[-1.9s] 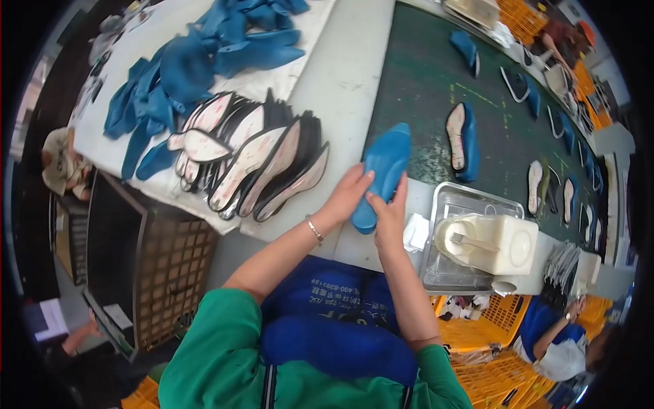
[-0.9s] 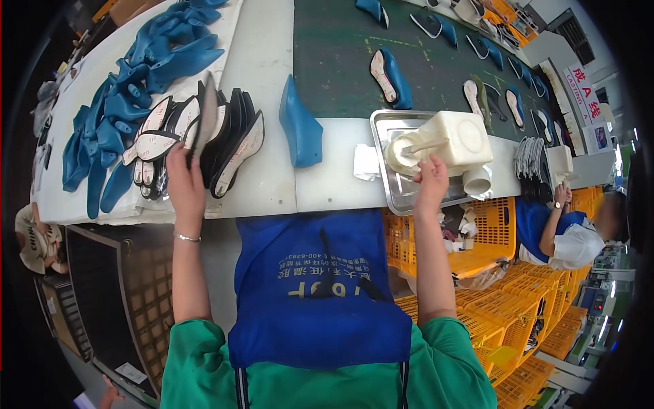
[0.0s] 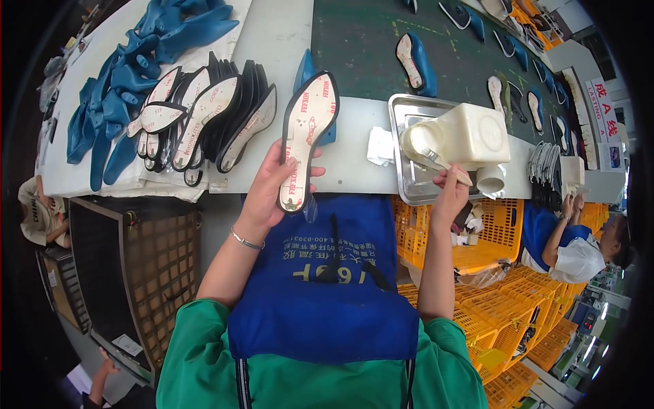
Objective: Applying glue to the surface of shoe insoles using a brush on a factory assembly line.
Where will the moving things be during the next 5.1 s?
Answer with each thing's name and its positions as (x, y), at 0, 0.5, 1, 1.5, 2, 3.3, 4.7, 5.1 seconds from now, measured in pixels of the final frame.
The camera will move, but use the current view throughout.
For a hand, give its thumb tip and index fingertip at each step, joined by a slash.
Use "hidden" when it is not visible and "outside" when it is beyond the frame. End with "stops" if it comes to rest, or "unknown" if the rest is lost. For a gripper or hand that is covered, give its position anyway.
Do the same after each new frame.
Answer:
white insole with black edge: (306, 138) (333, 145) (339, 154) (332, 151) (324, 143) (309, 132) (309, 129) (316, 136)
wooden glue brush: (448, 168) (429, 140) (415, 99) (416, 90) (415, 63) (357, 129) (313, 167) (371, 63)
left hand: (292, 160)/(299, 136) (314, 165)/(323, 144) (316, 175)/(328, 158) (308, 176)/(323, 156) (293, 173)/(309, 152) (291, 151)/(306, 131) (300, 159)/(304, 129) (301, 168)/(312, 145)
right hand: (453, 169)/(449, 164) (448, 140)/(436, 133) (422, 97)/(415, 96) (424, 86)/(417, 85) (427, 58)/(417, 59) (363, 137)/(361, 129) (321, 175)/(314, 162) (375, 62)/(370, 62)

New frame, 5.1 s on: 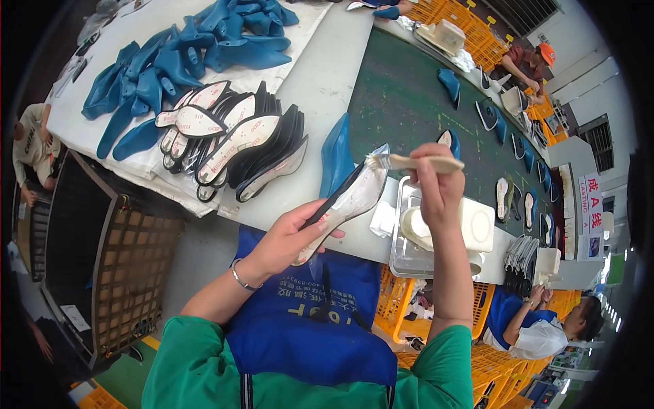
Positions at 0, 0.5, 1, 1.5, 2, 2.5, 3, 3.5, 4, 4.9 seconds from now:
blue plastic shoe last: (336, 155) (336, 155) (336, 155) (353, 132) (377, 121) (393, 125) stops
white insole with black edge: (345, 202) (332, 193) (264, 164) (281, 155) (329, 123) (360, 108) (372, 117) (388, 129) stops
wooden glue brush: (417, 163) (420, 168) (399, 126) (360, 130) (382, 117) (375, 124) (376, 123) (406, 164) (442, 225) (442, 248)
white insole with black edge: (191, 121) (191, 121) (191, 121) (191, 121) (191, 121) (191, 121) (191, 121) (203, 123) (214, 110) (360, 216)
left hand: (327, 227)/(338, 208) (302, 215)/(317, 198) (242, 192)/(254, 169) (261, 175)/(272, 160) (315, 135)/(323, 130) (349, 116)/(357, 113) (312, 166)/(321, 159) (174, 130)/(187, 104) (188, 145)/(191, 129) (346, 227)/(356, 214)
right hand: (419, 160)/(414, 158) (425, 162)/(418, 161) (391, 133)/(392, 134) (347, 141)/(362, 139) (372, 125)/(383, 127) (360, 128)/(362, 131) (376, 131)/(380, 127) (415, 128)/(415, 135) (442, 226)/(442, 225) (446, 247)/(441, 245)

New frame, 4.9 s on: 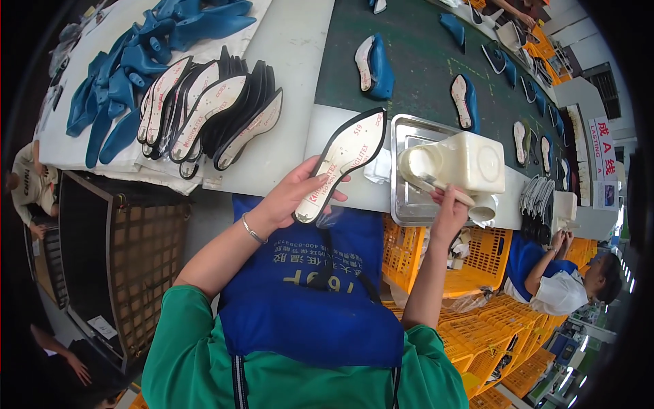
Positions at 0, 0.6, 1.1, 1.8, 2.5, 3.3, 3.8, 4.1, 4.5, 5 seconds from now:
wooden glue brush: (446, 189) (404, 128) (389, 117) (389, 121) (366, 141) (358, 144) (330, 155) (337, 140) (341, 127) (379, 79)
white insole with black edge: (342, 161) (328, 169) (318, 165) (308, 158) (305, 152) (302, 152) stops
left hand: (327, 175)/(338, 160) (310, 189)/(324, 177) (298, 186)/(312, 171) (287, 184)/(300, 164) (287, 173)/(302, 155) (294, 169)/(304, 151) (295, 168)/(302, 147) (296, 171)/(304, 147) (298, 172)/(307, 149) (291, 175)/(302, 151)
right hand: (450, 188)/(445, 186) (393, 127)/(393, 125) (387, 115)/(386, 116) (384, 115)/(380, 116) (360, 141)/(359, 138) (358, 142)/(353, 137) (312, 160)/(320, 148) (318, 142)/(326, 132) (329, 126)/(331, 126) (373, 71)/(373, 77)

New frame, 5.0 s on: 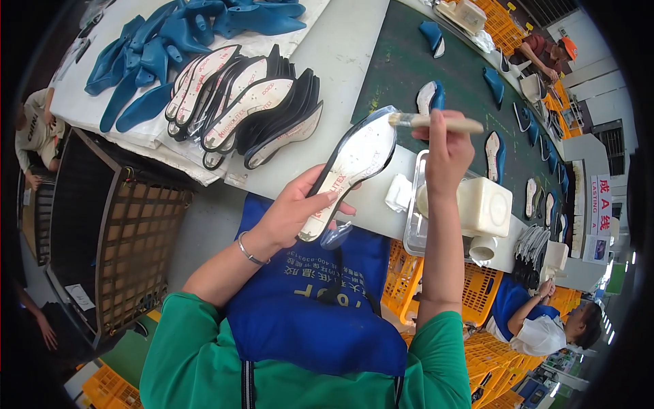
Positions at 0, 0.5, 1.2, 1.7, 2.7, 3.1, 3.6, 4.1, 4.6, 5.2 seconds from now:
wooden glue brush: (434, 122) (362, 207) (372, 199) (399, 149) (412, 146) (411, 158) (406, 182) (406, 188) (420, 213) (407, 221)
white insole with black edge: (349, 169) (338, 162) (331, 157) (335, 158) (388, 124) (388, 138) (390, 150) (401, 154) (412, 174) (406, 179)
blue plastic shoe last: (262, 20) (262, 20) (262, 20) (262, 20) (262, 20) (271, 25) (330, 42) (333, 62) (389, 80) (381, 90)
left hand: (336, 193)/(348, 171) (330, 180)/(338, 157) (319, 176)/(330, 155) (318, 170)/(332, 154) (287, 40)/(285, 20) (261, 26)/(259, 13) (327, 46)/(323, 29) (334, 60)/(333, 45) (386, 113)/(391, 95) (377, 138)/(378, 118)
right hand: (432, 114)/(428, 118) (351, 204)/(359, 199) (377, 185)/(366, 159) (399, 150)/(413, 114) (390, 143)/(389, 140) (393, 156)/(393, 153) (385, 172)/(387, 170) (391, 179)/(391, 176) (406, 204)/(408, 200) (410, 192)/(410, 188)

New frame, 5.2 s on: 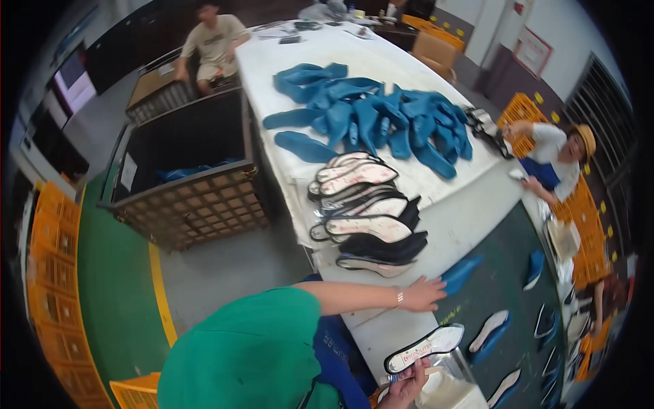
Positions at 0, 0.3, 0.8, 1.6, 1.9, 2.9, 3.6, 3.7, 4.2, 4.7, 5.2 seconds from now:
wooden glue brush: (401, 376) (430, 347) (426, 321) (417, 315) (422, 316) (428, 328) (428, 379) (423, 389) (427, 378) (481, 333) (473, 270)
white insole with black edge: (425, 349) (428, 318) (420, 290) (409, 284) (414, 285) (434, 302) (427, 356) (426, 366) (430, 355) (481, 309) (465, 263)
blue plastic shoe last: (458, 276) (436, 273) (436, 273) (436, 273) (436, 273) (436, 273) (463, 282) (466, 286) (466, 263) (462, 273) (464, 288)
left hand: (429, 308)/(441, 294) (367, 320)/(379, 316) (273, 186)/(294, 178) (222, 151)/(245, 112) (270, 133)/(283, 116) (327, 190)/(329, 199) (435, 322)/(453, 313) (441, 328)/(459, 322) (447, 297)/(456, 293) (452, 287)/(458, 265) (413, 311)/(428, 299)
right hand: (420, 359)/(422, 357) (424, 333)/(427, 334) (415, 307)/(420, 304) (404, 303)/(410, 301) (408, 306)/(415, 303) (437, 311)/(434, 303) (420, 369)/(423, 367) (417, 378)/(418, 375) (421, 368)/(423, 367) (469, 319)/(472, 320) (463, 274)/(466, 276)

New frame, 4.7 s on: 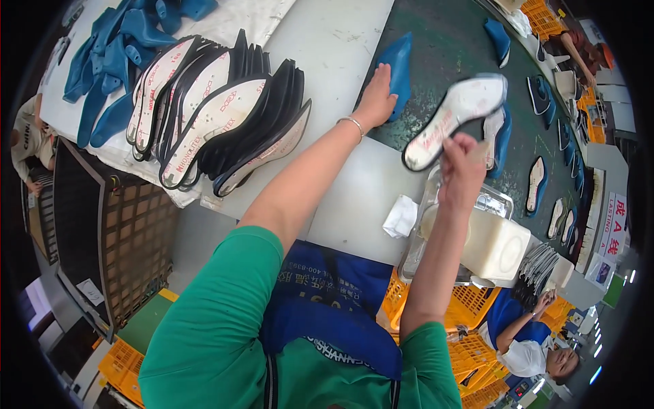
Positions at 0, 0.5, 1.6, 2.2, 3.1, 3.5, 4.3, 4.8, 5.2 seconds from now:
wooden glue brush: (474, 153) (406, 62) (369, 92) (410, 190) (455, 250) (464, 243) (462, 247) (466, 263) (392, 263)
white insole with black edge: (455, 118) (389, 60) (403, 82) stops
blue plastic shoe last: (394, 74) (412, 97) stops
white insole with black edge: (209, 127) (209, 127) (215, 118) (207, 109) (337, 225) (313, 207) (336, 218) (343, 221) (342, 230)
left hand: (394, 96)/(383, 65) (359, 170)/(368, 141) (209, 152)/(188, 123) (201, 158)/(206, 130) (321, 260)/(335, 223) (296, 253)/(307, 211) (312, 255)/(328, 219) (313, 257)/(330, 221) (307, 261)/(323, 229)
right hand: (444, 140)/(450, 137) (396, 74)/(403, 75) (354, 96)/(360, 98) (426, 179)/(418, 184) (466, 248)/(465, 240) (464, 244)/(465, 238) (465, 243)/(463, 239) (469, 264)/(467, 258) (390, 263)/(393, 261)

